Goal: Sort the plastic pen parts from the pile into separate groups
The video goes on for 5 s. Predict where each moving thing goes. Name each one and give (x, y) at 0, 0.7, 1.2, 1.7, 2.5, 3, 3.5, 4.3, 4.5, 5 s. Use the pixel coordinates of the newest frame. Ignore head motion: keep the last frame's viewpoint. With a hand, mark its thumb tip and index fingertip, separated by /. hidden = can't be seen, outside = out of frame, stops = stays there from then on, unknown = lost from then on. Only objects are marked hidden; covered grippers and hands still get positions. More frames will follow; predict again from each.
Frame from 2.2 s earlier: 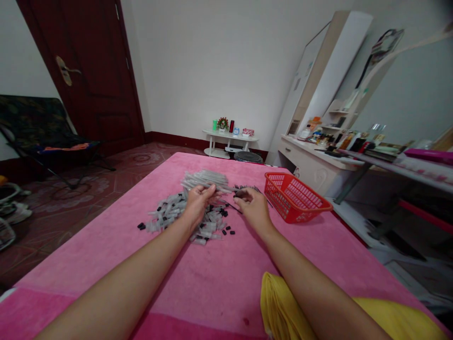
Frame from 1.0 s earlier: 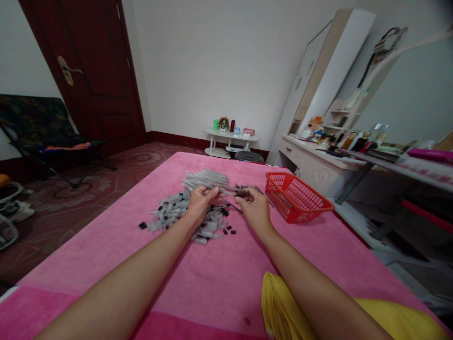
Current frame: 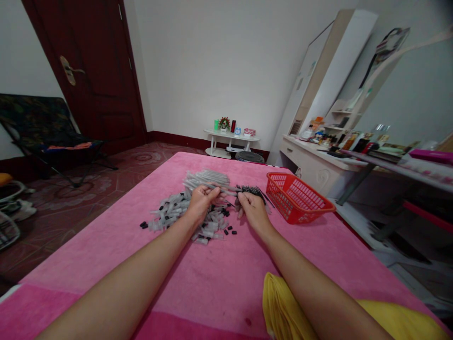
translucent gray pen barrel: (226, 192) (226, 192) (226, 192) (210, 181) (230, 193) (233, 198) (234, 200) (297, 176) hidden hidden
left hand: (222, 189)/(220, 188) (223, 190)/(222, 190) (222, 190)/(220, 189) (212, 184)/(212, 178) (225, 199)/(229, 194) (228, 201)/(229, 205) (227, 202)/(229, 200) (211, 193)/(218, 190) (212, 197)/(218, 194) (210, 200)/(217, 196)
right hand: (238, 194)/(237, 203) (237, 194)/(237, 207) (235, 194)/(235, 205) (226, 228)/(221, 226) (248, 190)/(250, 188) (245, 197)/(242, 197) (242, 199)/(246, 203) (297, 176)/(300, 176) (306, 179)/(310, 177) (251, 207)/(249, 205)

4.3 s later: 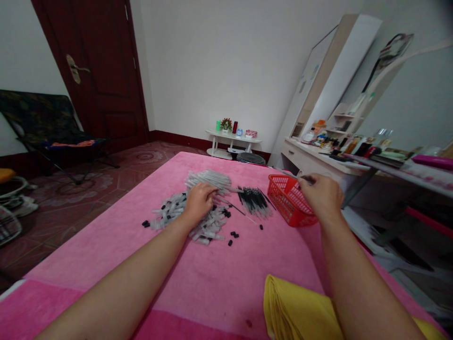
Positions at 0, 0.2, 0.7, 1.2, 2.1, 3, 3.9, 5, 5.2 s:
translucent gray pen barrel: hidden hidden hidden (215, 198) (218, 196) (220, 197) (204, 183) (230, 202) (230, 203)
small black end plug: (237, 235) (237, 235) (237, 235) (237, 235) (237, 235) (237, 235) (235, 229) (241, 203) (241, 203)
left hand: (214, 194)/(220, 190) (214, 198)/(220, 195) (212, 201)/(219, 197) (212, 202)/(216, 201) (213, 196)/(218, 194) (217, 199)/(223, 197) (207, 186)/(209, 183) (228, 203)/(233, 200) (229, 204)/(234, 202)
right hand: (300, 179)/(303, 179) (309, 182)/(313, 181) (253, 208)/(251, 206) (253, 213)/(252, 212) (256, 204)/(250, 202) (255, 204)/(249, 202) (235, 239)/(236, 232) (241, 207)/(241, 203) (242, 206)/(240, 203)

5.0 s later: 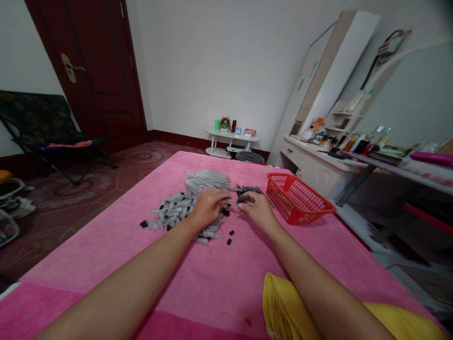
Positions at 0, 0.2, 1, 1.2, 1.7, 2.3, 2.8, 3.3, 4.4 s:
translucent gray pen barrel: (228, 201) (228, 201) (229, 201) (229, 201) (228, 201) (229, 201) (230, 202) (211, 185) (197, 185)
left hand: (226, 201)/(232, 199) (227, 203)/(232, 200) (226, 202)/(232, 200) (226, 202)/(232, 199) (227, 201)/(233, 200) (226, 201)/(232, 199) (225, 202)/(233, 200) (216, 185)/(214, 178) (208, 181)/(203, 181)
right hand: (239, 206)/(239, 202) (240, 205)/(239, 202) (238, 200)/(240, 204) (239, 200)/(240, 207) (238, 199)/(240, 211) (238, 199)/(241, 210) (240, 194)/(242, 211) (246, 205)/(243, 202) (220, 225)/(215, 220)

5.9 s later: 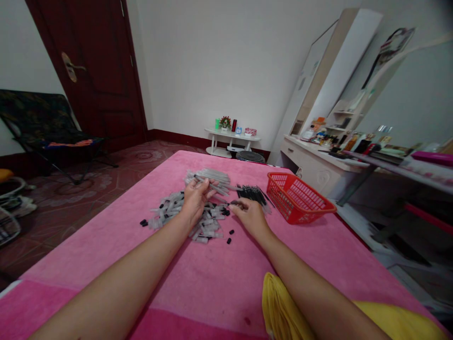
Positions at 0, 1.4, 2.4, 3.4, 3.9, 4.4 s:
translucent gray pen barrel: (202, 184) (220, 192) (289, 175) hidden hidden hidden
left hand: (211, 180)/(207, 180) (222, 185)/(212, 183) (218, 190)/(219, 188) (208, 199)/(219, 194) (211, 194)/(218, 191) (212, 200)/(224, 196)
right hand: (230, 207)/(231, 206) (234, 204)/(238, 205) (283, 176)/(283, 181) (256, 212)/(258, 212) (263, 206)/(260, 208) (261, 206)/(258, 206)

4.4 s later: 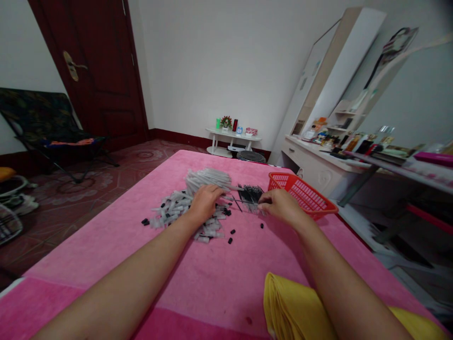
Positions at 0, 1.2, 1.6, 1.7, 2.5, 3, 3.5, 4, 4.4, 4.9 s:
left hand: (214, 199)/(225, 196) (222, 198)/(231, 196) stops
right hand: (262, 206)/(260, 206) (245, 202)/(242, 197) (244, 203)/(242, 200) (244, 203)/(242, 200) (245, 203)/(242, 200) (245, 204)/(242, 201) (244, 198)/(244, 208) (243, 198)/(243, 208) (242, 201)/(242, 203) (243, 198)/(243, 208)

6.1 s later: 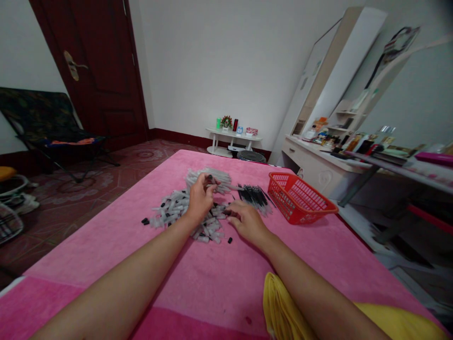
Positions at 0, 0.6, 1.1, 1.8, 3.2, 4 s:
translucent gray pen barrel: (209, 183) (204, 181) (205, 181) (210, 182) (224, 194) (299, 179)
left hand: (215, 186)/(215, 181) (215, 183)/(208, 179) (217, 182)/(209, 179) (220, 183)/(213, 180) (232, 193)/(221, 188) (201, 191)/(207, 188)
right hand: (230, 218)/(225, 215) (224, 222)/(224, 217) (232, 228)/(220, 221) (233, 208)/(236, 207) (239, 211)/(240, 214) (303, 186)/(308, 187)

